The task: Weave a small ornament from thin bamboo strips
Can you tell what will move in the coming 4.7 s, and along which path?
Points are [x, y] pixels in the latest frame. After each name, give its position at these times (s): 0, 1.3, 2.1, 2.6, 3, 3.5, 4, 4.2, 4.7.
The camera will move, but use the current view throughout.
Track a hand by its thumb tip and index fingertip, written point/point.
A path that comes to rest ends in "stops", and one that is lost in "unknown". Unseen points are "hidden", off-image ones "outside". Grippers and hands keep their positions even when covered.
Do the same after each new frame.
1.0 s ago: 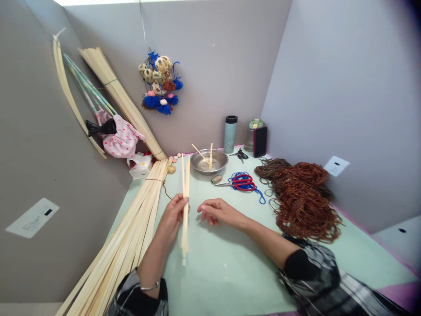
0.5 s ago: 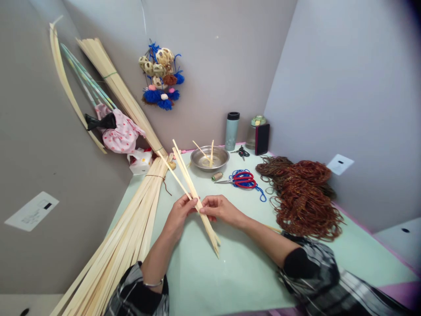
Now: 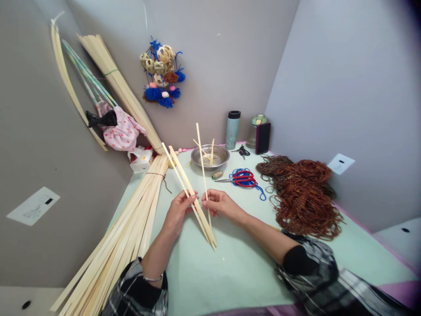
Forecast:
bunch of thin bamboo strips: [193, 198] [196, 203] [195, 198] [200, 200] [204, 194] [211, 187] [208, 194] stops
right hand: [201, 204]/[203, 202] [199, 208]/[205, 210] [208, 198]/[209, 197] [199, 205]/[205, 209] [204, 197]/[204, 200] [207, 192]/[208, 195] [200, 207]/[204, 205] [201, 202]/[205, 205] [203, 204]/[204, 201]

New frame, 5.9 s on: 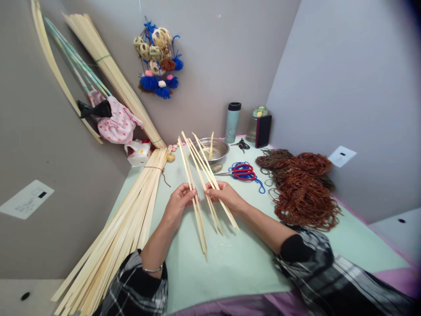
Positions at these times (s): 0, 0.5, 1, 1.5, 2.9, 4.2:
bunch of thin bamboo strips: [210, 183] [241, 138] [236, 158] [219, 176] [224, 174] [190, 203]
small bunch of thin bamboo strips: [193, 195] [166, 151] [177, 161] [175, 166] stops
left hand: [198, 189]/[194, 190] [172, 157]/[174, 155] [188, 156]/[182, 154] [208, 165]/[216, 169] [209, 182]/[209, 185] [193, 178]/[206, 176]
right hand: [204, 191]/[206, 190] [225, 157]/[220, 163] [230, 164]/[221, 171] [214, 180]/[210, 190] [216, 175]/[214, 184] [204, 203]/[206, 220]

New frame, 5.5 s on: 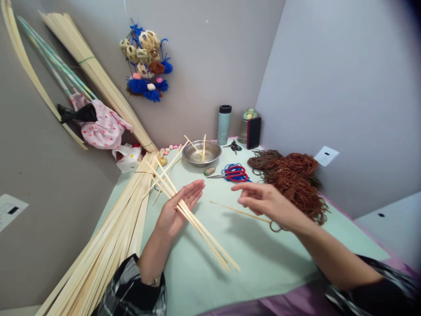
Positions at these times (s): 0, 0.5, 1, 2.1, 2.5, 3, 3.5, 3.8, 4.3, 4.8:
bunch of thin bamboo strips: [185, 211] [186, 211] [184, 208] [188, 209] [192, 210] [198, 207] [212, 186] [213, 185] [211, 187] [218, 181]
thin bamboo strip: hidden hidden hidden hidden hidden hidden [209, 203] [199, 200] [198, 203] [206, 206]
thin bamboo strip: [242, 212] [242, 212] [242, 212] [249, 193] [251, 188] stops
red-handled scissors: [232, 175] [232, 175] [232, 175] [235, 170] [250, 164] stops
blue cord: [237, 173] [237, 173] [237, 173] [241, 170] [247, 169] [254, 168] stops
left hand: [185, 186]/[199, 182] [187, 188]/[198, 183] [185, 189]/[193, 184] [194, 193]/[193, 189] [195, 192]/[197, 191] [198, 190]/[204, 191] [198, 191]/[196, 194] [200, 194]/[198, 200] [198, 190]/[195, 198] [202, 207]/[205, 207]
right hand: [237, 198]/[233, 192] [221, 201]/[223, 206] [240, 203]/[231, 202] [212, 177]/[210, 175] [238, 160]/[234, 164] [197, 217]/[204, 220] [205, 196]/[212, 199] [208, 193]/[211, 194] [206, 198]/[211, 200] [218, 192]/[217, 192]

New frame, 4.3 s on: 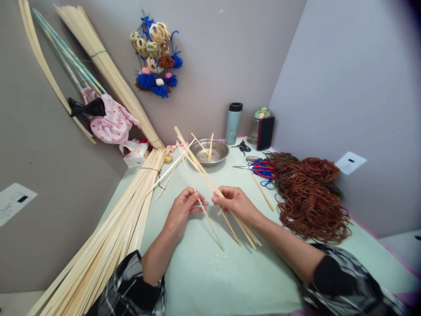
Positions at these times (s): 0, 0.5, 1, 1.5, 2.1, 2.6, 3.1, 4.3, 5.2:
bunch of thin bamboo strips: [216, 189] [224, 183] [215, 203] [211, 196] [209, 196] [213, 180] [211, 185] [214, 197] [223, 195]
thin bamboo strip: hidden hidden hidden hidden hidden [201, 200] [147, 192] [199, 215] [202, 220]
left hand: [201, 191]/[198, 199] [205, 209]/[209, 209] [203, 206]/[205, 206] [210, 196]/[210, 200] [209, 196]/[207, 201] [187, 186]/[183, 189] [155, 181]/[150, 184] [200, 210]/[200, 199] [198, 213]/[201, 192]
right hand: [210, 200]/[215, 202] [223, 195]/[222, 195] [218, 208]/[215, 212] [213, 201]/[209, 214] [210, 202]/[216, 212] [218, 188]/[218, 194] [217, 194]/[216, 199] [213, 200]/[211, 206] [217, 195]/[215, 195]

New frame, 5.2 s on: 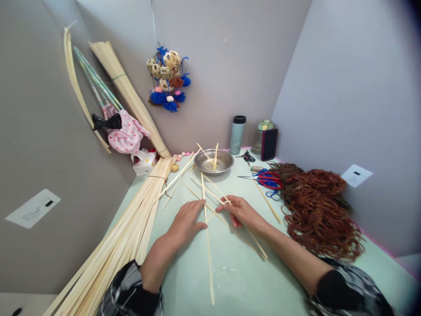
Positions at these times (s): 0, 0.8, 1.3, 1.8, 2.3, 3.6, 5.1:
bunch of thin bamboo strips: [229, 205] [294, 177] [288, 185] hidden hidden hidden hidden
thin bamboo strip: [208, 230] [208, 235] [208, 235] [208, 235] [205, 236] [205, 240] [205, 240]
thin bamboo strip: hidden hidden hidden [268, 207] [253, 202] [225, 226] [226, 222]
left hand: [204, 222]/[206, 201] [211, 227]/[211, 211] [209, 226]/[211, 207] [209, 226]/[213, 212] [205, 224]/[212, 213] [201, 229]/[212, 212] [203, 226]/[207, 206]
right hand: [222, 205]/[221, 204] [291, 176]/[290, 183] [292, 187]/[290, 190] [277, 209]/[280, 210] [254, 205]/[254, 206] [231, 214]/[222, 214] [241, 242]/[221, 211]

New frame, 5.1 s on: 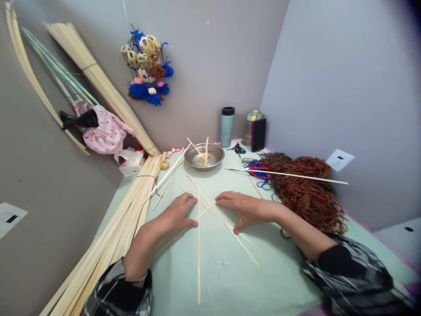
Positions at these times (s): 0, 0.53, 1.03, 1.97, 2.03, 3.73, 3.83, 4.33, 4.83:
thin bamboo strip: [287, 175] [287, 175] [259, 180] [214, 189] [211, 191] [217, 199] stops
left hand: [197, 223]/[200, 202] [198, 220]/[202, 201] [223, 241]/[218, 212] stops
right hand: [234, 235]/[214, 206] [233, 209]/[223, 193] unknown

